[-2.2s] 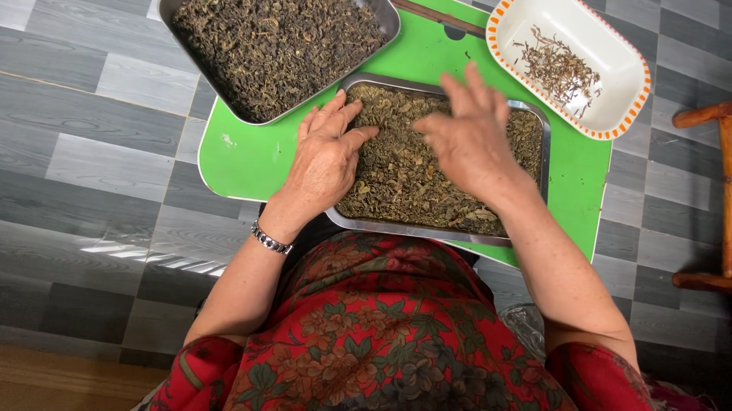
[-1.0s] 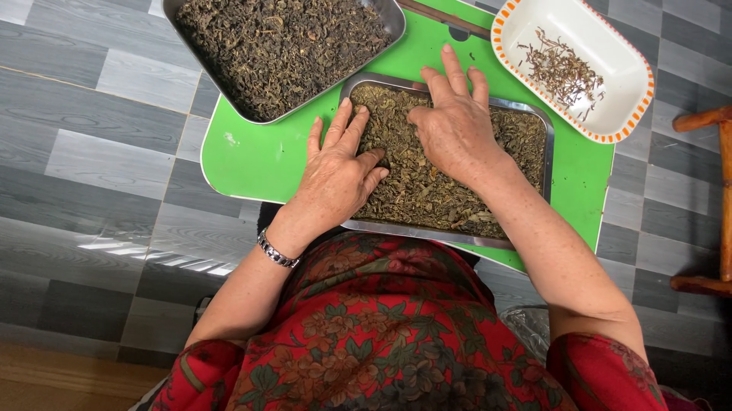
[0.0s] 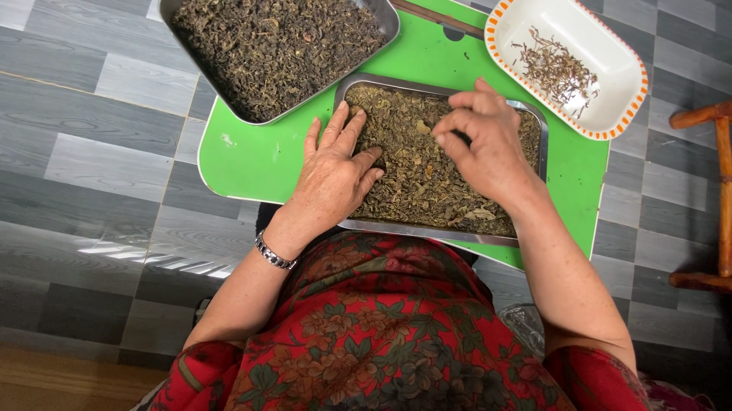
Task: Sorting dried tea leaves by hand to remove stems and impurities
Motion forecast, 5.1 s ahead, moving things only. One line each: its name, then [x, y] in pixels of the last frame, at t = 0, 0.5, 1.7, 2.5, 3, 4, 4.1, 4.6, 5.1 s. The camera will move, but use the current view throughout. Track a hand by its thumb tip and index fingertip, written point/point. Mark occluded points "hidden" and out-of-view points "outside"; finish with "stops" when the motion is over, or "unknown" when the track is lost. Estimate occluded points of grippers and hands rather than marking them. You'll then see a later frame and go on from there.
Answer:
left hand: [379, 175]/[377, 154] [391, 188]/[391, 171] [406, 185]/[407, 173] [389, 158]/[397, 159] [389, 171]/[393, 149] [382, 157]/[392, 159] [387, 163]/[393, 166] [392, 170]/[387, 178] [398, 172]/[403, 156]
right hand: [440, 141]/[436, 139] [421, 195]/[421, 170] [441, 187]/[439, 177] [429, 187]/[427, 177] [433, 189]/[431, 179] [426, 180]/[416, 181] [427, 181]/[418, 178] [429, 185]/[422, 177] [426, 188]/[425, 180]

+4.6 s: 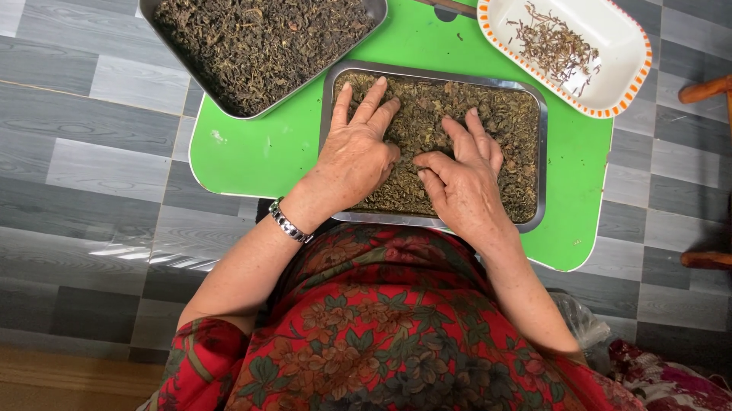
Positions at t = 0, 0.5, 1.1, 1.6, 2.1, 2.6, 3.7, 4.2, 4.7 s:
left hand: [387, 158]/[382, 166] [393, 159]/[398, 142] [419, 150]/[420, 160] [412, 145]/[423, 155] [409, 137]/[420, 144] [256, 53]/[249, 62] [398, 154]/[392, 154] [380, 150]/[384, 132] [389, 172]/[397, 155]
right hand: [425, 171]/[417, 163] [422, 175]/[420, 167] [429, 163]/[433, 151] [424, 151]/[425, 150] [440, 151]/[438, 153] [474, 163]/[477, 159] [463, 180]/[465, 174] [440, 168]/[431, 160] [450, 178]/[444, 176]

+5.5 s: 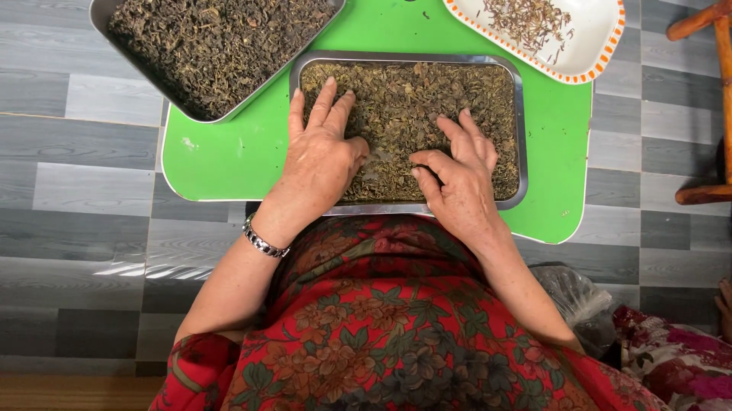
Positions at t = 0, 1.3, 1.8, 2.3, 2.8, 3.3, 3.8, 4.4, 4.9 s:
left hand: [362, 165]/[364, 154] [365, 143]/[389, 150] [385, 156]/[383, 159] [381, 130]/[387, 128] [372, 130]/[384, 129] [367, 145]/[368, 141] [365, 149]/[362, 151] [376, 171]/[383, 159] [390, 148]/[383, 146]
right hand: [417, 169]/[415, 162] [418, 169]/[416, 158] [418, 169]/[416, 158] [420, 164]/[416, 157] [417, 148]/[414, 143] [428, 150]/[425, 145] [434, 155]/[434, 147] [429, 158]/[427, 153] [432, 156]/[430, 152]

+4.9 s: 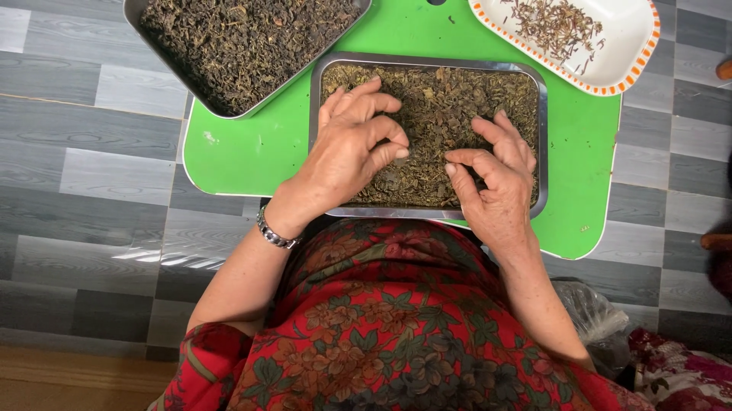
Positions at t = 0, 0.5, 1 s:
small dried tea leaf piece: [408, 150] [379, 117] hidden
left hand: [409, 153]/[402, 151] [369, 111]/[375, 115] [285, 58]/[269, 56]
right hand: [452, 163]/[449, 158] [456, 163]/[454, 156] [444, 163]/[446, 141]

